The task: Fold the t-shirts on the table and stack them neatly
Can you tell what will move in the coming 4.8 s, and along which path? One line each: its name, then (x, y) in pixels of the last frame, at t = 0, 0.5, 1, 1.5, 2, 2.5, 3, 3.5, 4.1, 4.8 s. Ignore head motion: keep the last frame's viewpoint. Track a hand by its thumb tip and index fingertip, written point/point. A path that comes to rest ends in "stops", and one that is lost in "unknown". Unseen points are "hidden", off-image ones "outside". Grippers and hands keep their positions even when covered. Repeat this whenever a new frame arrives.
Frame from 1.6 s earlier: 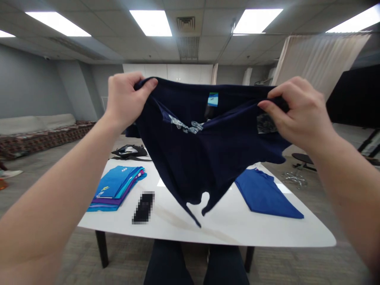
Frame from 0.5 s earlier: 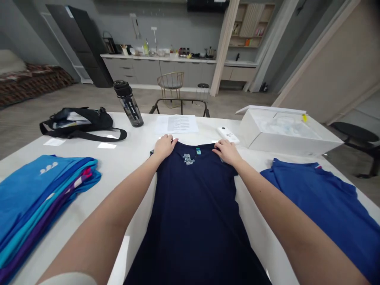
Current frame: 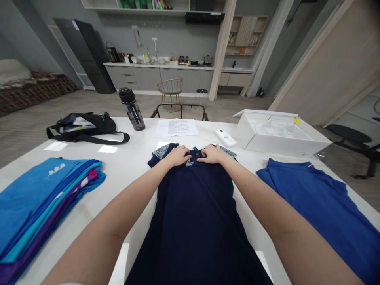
navy t-shirt with patterned shoulders: (195, 214) (194, 213) (194, 211) (195, 209) (196, 212) (192, 226) (194, 222) (191, 207) (197, 218) (194, 243)
left hand: (191, 156)/(190, 153) (186, 154)/(191, 153) (183, 159)/(187, 157) (189, 150)/(190, 150) (154, 150)/(154, 150) (141, 156)/(142, 153) (155, 154)/(152, 151) (167, 142)/(164, 143) (191, 215)/(190, 194) outside
right hand: (197, 159)/(204, 158) (198, 163)/(208, 163) (205, 162)/(200, 158) (192, 152)/(195, 153) (234, 155)/(236, 155) (242, 161)/(244, 161) (233, 155)/(235, 153) (215, 143)/(216, 141) (211, 211)/(211, 194) outside

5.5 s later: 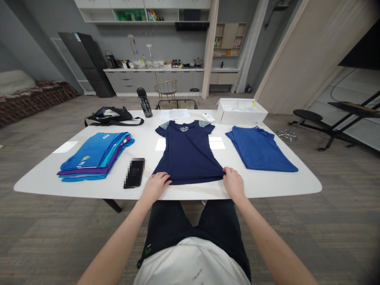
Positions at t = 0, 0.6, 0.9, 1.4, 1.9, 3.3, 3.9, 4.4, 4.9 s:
navy t-shirt with patterned shoulders: (188, 152) (188, 153) (189, 155) (188, 157) (189, 158) (189, 167) (189, 161) stops
left hand: (170, 180)/(172, 177) (153, 179)/(158, 177) (151, 185)/(157, 183) (149, 193)/(155, 190) (150, 193)/(153, 194) (170, 126)/(165, 129) (176, 124)/(175, 121) (209, 149)/(208, 143) (232, 174)/(222, 176)
right hand: (227, 175)/(223, 172) (230, 176)/(226, 174) (231, 180)/(225, 180) (234, 185)/(228, 186) (236, 188)/(233, 190) (207, 127)/(209, 126) (205, 125)/(208, 123) (211, 127)/(216, 127) (210, 128)/(213, 127)

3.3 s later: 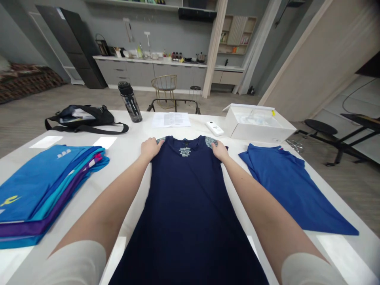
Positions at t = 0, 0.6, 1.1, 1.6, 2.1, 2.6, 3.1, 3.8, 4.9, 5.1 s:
navy t-shirt with patterned shoulders: (187, 202) (187, 193) (187, 191) (188, 196) (183, 194) (177, 199) (177, 196) (172, 200) (187, 196) (187, 195)
left hand: (162, 140)/(155, 143) (171, 138)/(170, 133) (221, 188)/(218, 175) (263, 249)/(241, 238) (215, 256)/(216, 243) (178, 266)/(185, 249) (195, 248)/(193, 219) (132, 235)/(135, 216) (176, 249)/(185, 243) (177, 249)/(186, 244)
right hand: (213, 143)/(216, 141) (210, 140)/(215, 136) (219, 142)/(225, 143) (217, 144)/(222, 142) (207, 125)/(208, 125) (179, 135)/(179, 133) (178, 147)/(181, 141) (141, 150)/(151, 144) (187, 136)/(188, 134) (188, 134)/(189, 130)

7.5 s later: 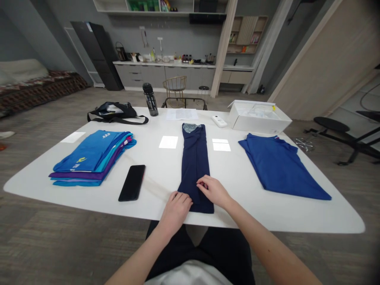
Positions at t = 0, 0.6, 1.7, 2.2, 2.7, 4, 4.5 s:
navy t-shirt with patterned shoulders: (195, 165) (196, 166) (197, 139) (195, 139) (195, 137) (294, 160) (280, 163)
left hand: (190, 202)/(192, 203) (194, 214)/(197, 201) (193, 141)/(192, 141) (189, 127)/(185, 122) unknown
right hand: (198, 185)/(197, 186) (205, 207)/(198, 204) (204, 142)/(201, 142) (198, 127)/(201, 124) (197, 128)/(200, 127) (290, 140)/(291, 139) (281, 145)/(289, 141)

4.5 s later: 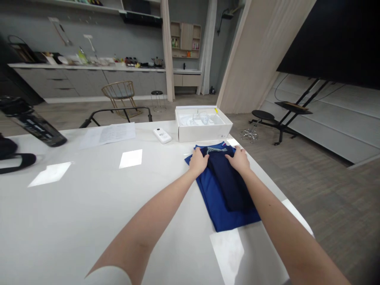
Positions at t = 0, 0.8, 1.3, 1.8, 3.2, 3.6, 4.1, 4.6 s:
navy t-shirt with patterned shoulders: (229, 179) (235, 174) stops
blue Yantai Marathon t-shirt: outside outside outside (3, 189) (117, 200) (104, 214) (132, 218) (127, 245)
left hand: (208, 155)/(203, 149) outside unknown
right hand: (227, 154)/(233, 147) outside outside unknown

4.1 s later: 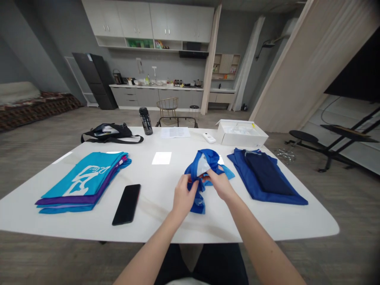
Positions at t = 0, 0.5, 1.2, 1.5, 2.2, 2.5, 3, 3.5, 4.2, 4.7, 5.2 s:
blue Yantai Marathon t-shirt: (203, 176) (201, 188) (197, 192) (193, 191) (194, 193) (197, 189) (209, 194) (194, 218) (190, 181) (189, 178) (190, 189)
left hand: (197, 182)/(196, 181) (182, 166)/(182, 170) (169, 165)/(167, 165) (179, 166)/(179, 167) (170, 179)/(169, 174) (165, 161)/(165, 164) (145, 138)/(138, 145) outside/(83, 18) (173, 139)/(170, 140) (173, 142)/(171, 138) (169, 151)/(165, 148)
right hand: (203, 166)/(204, 172) (214, 183)/(212, 177) (230, 187)/(235, 177) (199, 202)/(197, 179) (214, 180)/(215, 181) (225, 170)/(220, 172) (285, 145)/(275, 137) outside/(336, 17) (200, 137)/(201, 139) (200, 140)/(201, 138) (206, 151)/(209, 148)

